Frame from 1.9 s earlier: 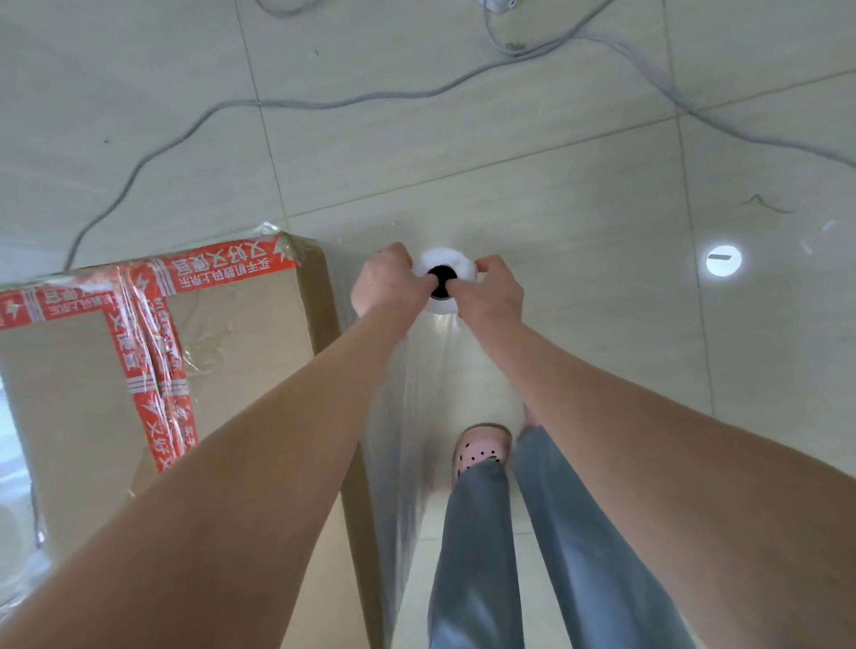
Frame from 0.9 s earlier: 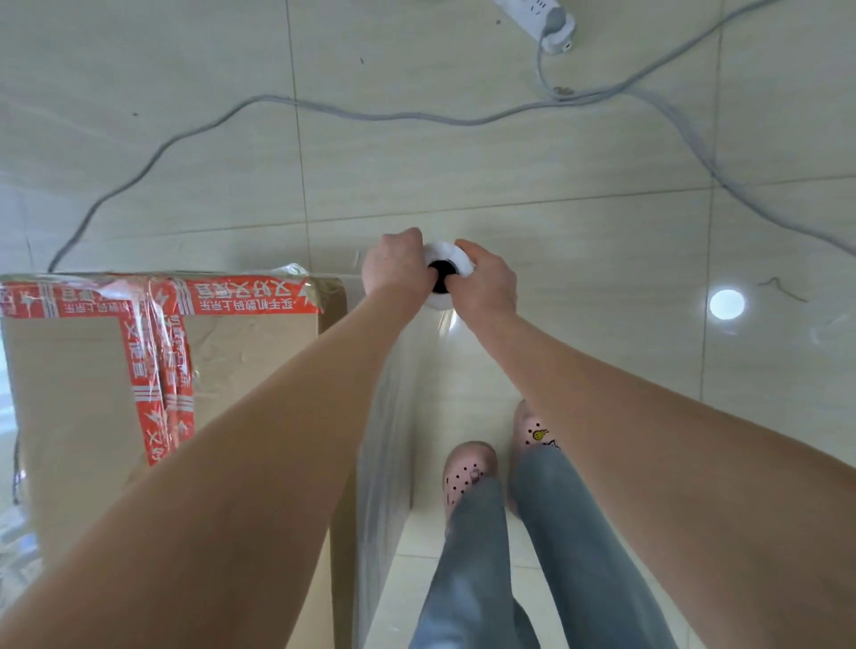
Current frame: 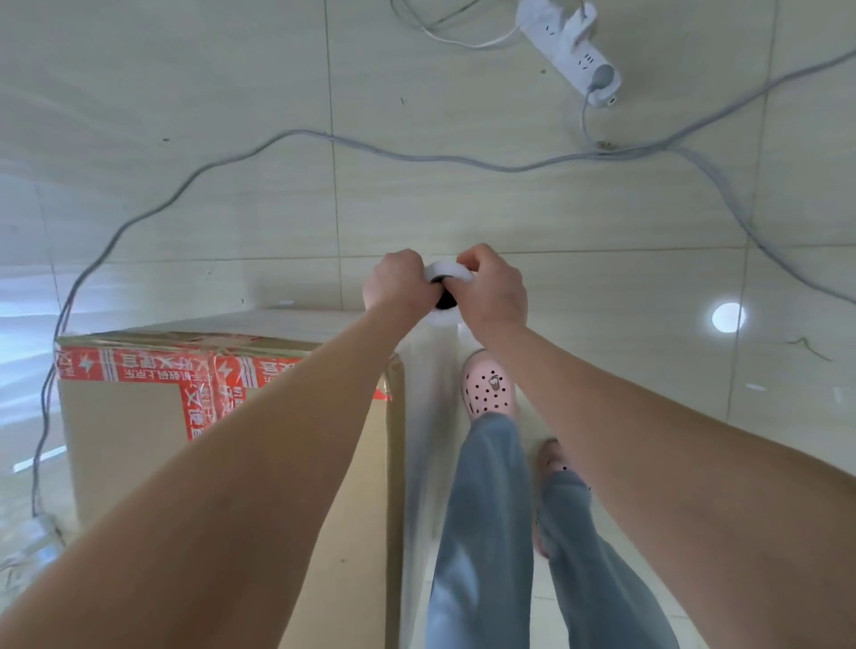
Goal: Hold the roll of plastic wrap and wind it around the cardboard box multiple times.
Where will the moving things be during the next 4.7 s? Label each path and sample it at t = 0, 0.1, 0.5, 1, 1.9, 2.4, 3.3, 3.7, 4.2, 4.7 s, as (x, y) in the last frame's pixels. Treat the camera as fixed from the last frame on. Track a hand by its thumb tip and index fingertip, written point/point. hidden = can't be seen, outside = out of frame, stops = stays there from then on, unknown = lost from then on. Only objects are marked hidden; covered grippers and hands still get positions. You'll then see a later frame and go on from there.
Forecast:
roll of plastic wrap: (445, 294) (432, 292) (421, 278) (402, 250) (351, 200) (302, 182) (278, 182) (234, 184) (196, 185) (184, 189)
left hand: (426, 288)/(419, 288) (413, 287)/(404, 290) (402, 263)/(408, 255) (385, 243)/(390, 220) (332, 191)/(337, 173) (292, 185)/(288, 199) (252, 178)/(248, 178) (223, 189)/(211, 197) (182, 193)/(172, 198) (159, 191)/(163, 187)
right hand: (453, 277)/(457, 265) (441, 283)/(458, 267) (433, 264)/(426, 247) (405, 236)/(411, 219) (348, 186)/(349, 175) (299, 167)/(297, 149) (276, 164)/(267, 156) (230, 167)/(226, 155) (194, 168)/(192, 156) (170, 174)/(167, 173)

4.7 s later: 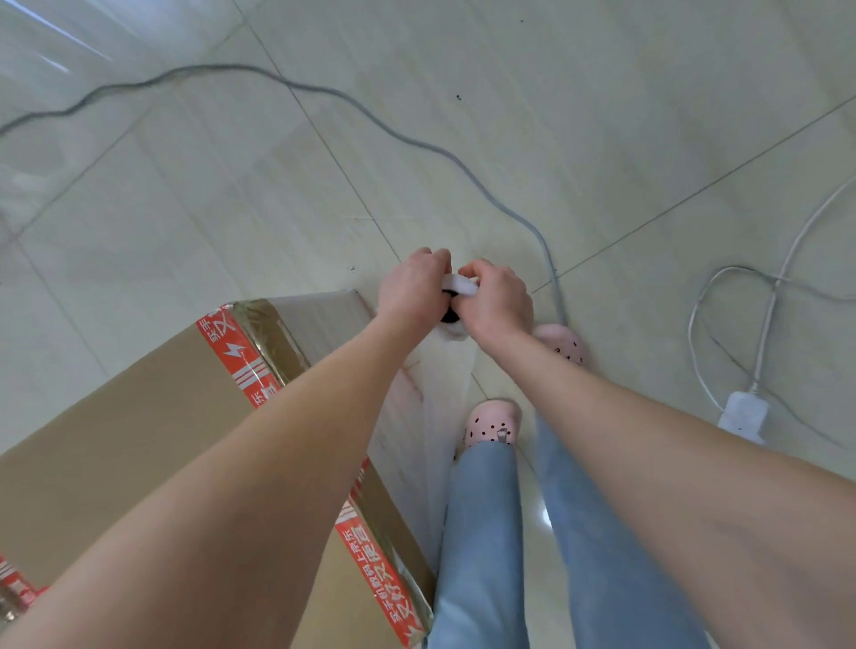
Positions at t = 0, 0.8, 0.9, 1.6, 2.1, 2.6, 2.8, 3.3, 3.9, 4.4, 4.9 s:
roll of plastic wrap: (455, 306) (415, 258) (408, 255) (340, 233) (311, 228) (243, 224) (238, 218) (203, 203) (164, 216) (149, 201) (123, 265)
left hand: (438, 282)/(441, 273) (401, 240)/(397, 226) (390, 234)/(385, 227) (317, 233)/(309, 236) (295, 226)/(292, 226) (232, 228)/(230, 239) (224, 224)/(227, 224) (188, 210)/(185, 213) (165, 225)/(159, 235) (143, 218)/(138, 220) (122, 277)/(137, 284)
right hand: (462, 293)/(459, 277) (422, 242)/(415, 226) (415, 232)/(404, 221) (347, 218)/(339, 202) (310, 210)/(308, 194) (241, 199)/(231, 182) (236, 204)/(237, 187) (189, 184)/(207, 165) (150, 195)/(149, 185) (132, 180)/(129, 187) (103, 244)/(103, 245)

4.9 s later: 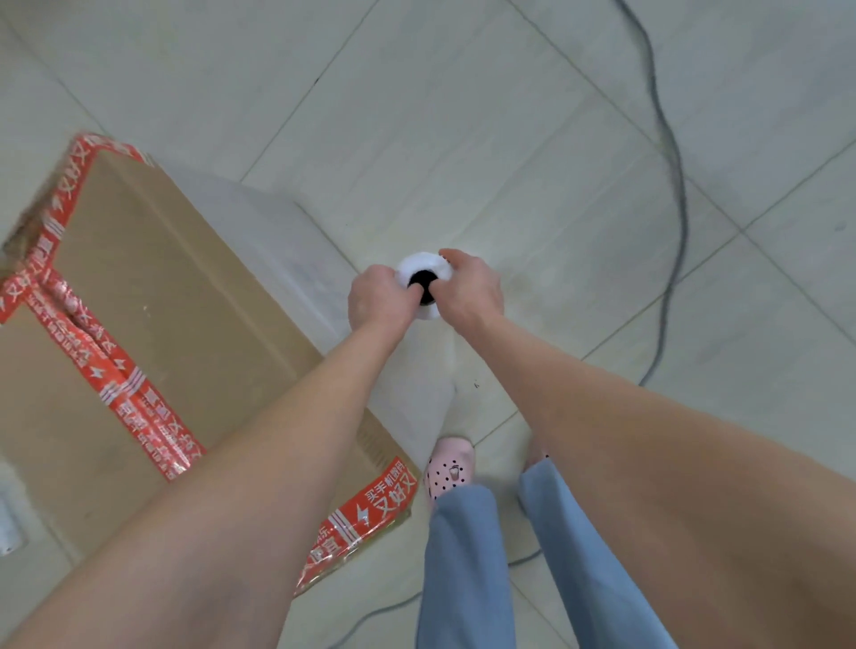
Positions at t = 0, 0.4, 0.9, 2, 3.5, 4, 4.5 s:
roll of plastic wrap: (424, 288) (437, 289) (401, 253) (339, 202) (288, 140) (240, 125) (243, 125)
left hand: (410, 291)/(407, 300) (416, 280)/(414, 264) (381, 249)/(374, 246) (327, 203)/(312, 199) (266, 131)/(269, 130) (233, 132)/(227, 138) (234, 130)/(225, 143)
right hand: (443, 278)/(443, 247) (444, 279)/(457, 251) (411, 237)/(413, 219) (345, 185)/(349, 163) (276, 122)/(283, 108) (240, 101)/(241, 96) (246, 101)/(246, 100)

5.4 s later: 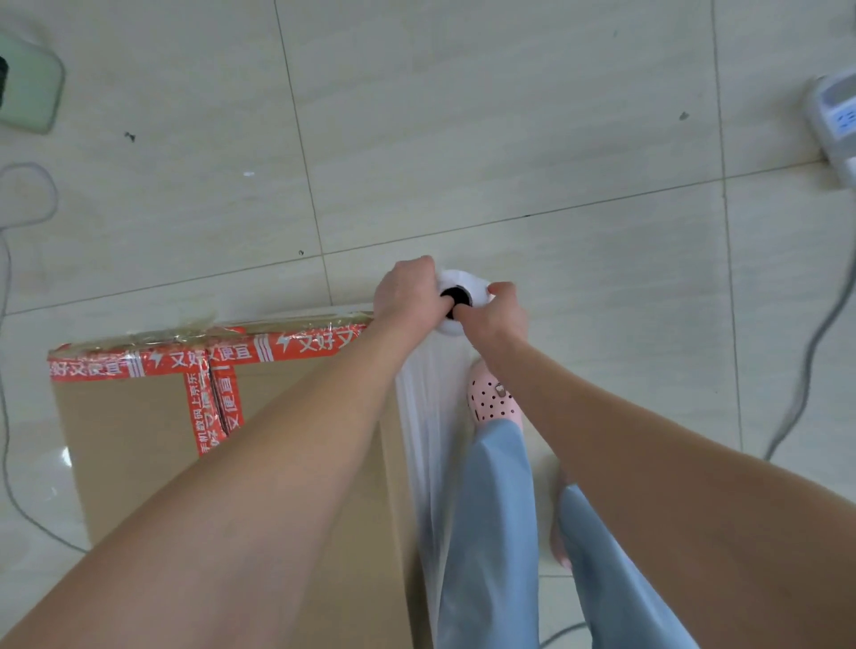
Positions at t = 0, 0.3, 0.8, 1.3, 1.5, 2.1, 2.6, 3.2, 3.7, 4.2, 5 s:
roll of plastic wrap: (456, 304) (450, 301) (395, 255) (392, 261) (384, 247) (346, 223) (315, 214) (297, 192) (279, 193) (234, 195) (191, 195)
left hand: (438, 291)/(428, 280) (436, 274)/(443, 266) (386, 251)/(373, 257) (377, 251)/(384, 253) (371, 239)/(375, 244) (332, 213)/(342, 211) (291, 211)/(301, 217) (285, 195)/(276, 195) (254, 191)/(251, 189) (217, 201)/(206, 199) (190, 207)/(188, 222)
right hand: (460, 305)/(486, 287) (457, 295)/(471, 269) (407, 251)/(427, 227) (393, 253)/(413, 226) (385, 231)/(394, 206) (339, 212)/(354, 187) (311, 195)/(315, 174) (307, 178)/(284, 177) (278, 174)/(268, 165) (229, 183)/(227, 167) (179, 179)/(190, 162)

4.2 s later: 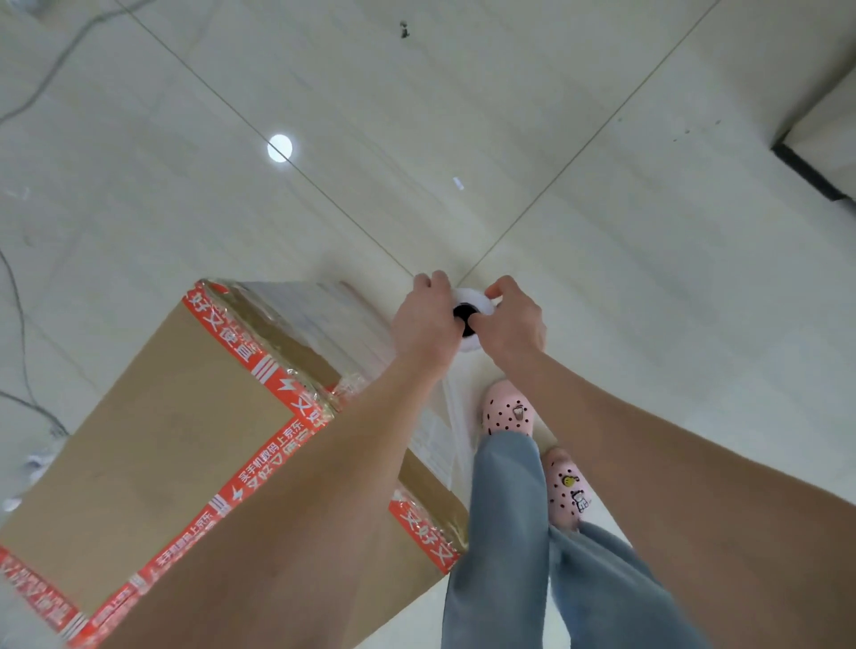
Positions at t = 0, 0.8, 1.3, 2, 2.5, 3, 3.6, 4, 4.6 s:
roll of plastic wrap: (467, 321) (433, 269) (421, 258) (382, 228) (348, 206) (331, 204) (326, 192) (292, 189) (264, 206)
left hand: (450, 309)/(442, 291) (422, 272)/(407, 278) (402, 247)/(398, 241) (364, 219)/(360, 207) (328, 207)/(319, 209) (317, 215)/(307, 215) (308, 190)/(305, 179) (271, 184)/(268, 183) (244, 194)/(245, 190)
right hand: (474, 313)/(485, 295) (442, 258)/(460, 244) (425, 249)/(434, 229) (380, 221)/(387, 200) (348, 199)/(350, 176) (341, 191)/(325, 193) (319, 173)/(310, 173) (293, 170)/(285, 164) (256, 190)/(261, 175)

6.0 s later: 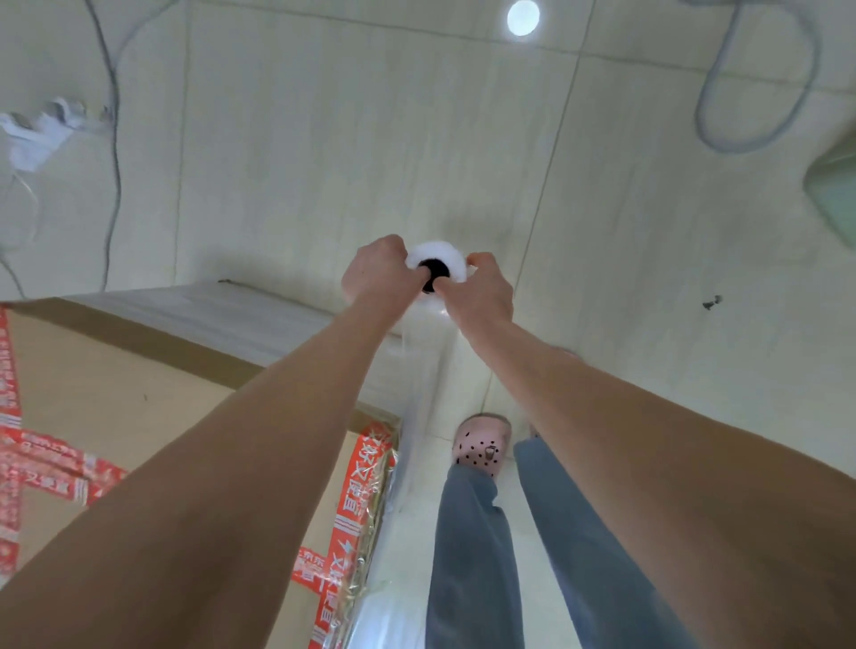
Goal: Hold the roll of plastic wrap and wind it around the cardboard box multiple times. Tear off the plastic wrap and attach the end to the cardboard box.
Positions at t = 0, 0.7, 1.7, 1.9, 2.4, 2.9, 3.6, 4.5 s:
roll of plastic wrap: (435, 277) (433, 232) (419, 125) (426, 123) (442, 139) (469, 164) (481, 180) (502, 204)
left hand: (417, 268)/(402, 265) (410, 220)/(407, 215) (404, 121)/(387, 147) (410, 121)/(394, 137) (420, 134)/(415, 152) (445, 148)/(437, 170) (443, 190)/(403, 158) (475, 206)/(428, 185)
right hand: (440, 276)/(464, 256) (447, 214)/(442, 203) (423, 96)/(429, 69) (434, 100)/(432, 75) (448, 118)/(442, 110) (476, 136)/(473, 127) (452, 131)/(442, 92) (462, 209)/(412, 171)

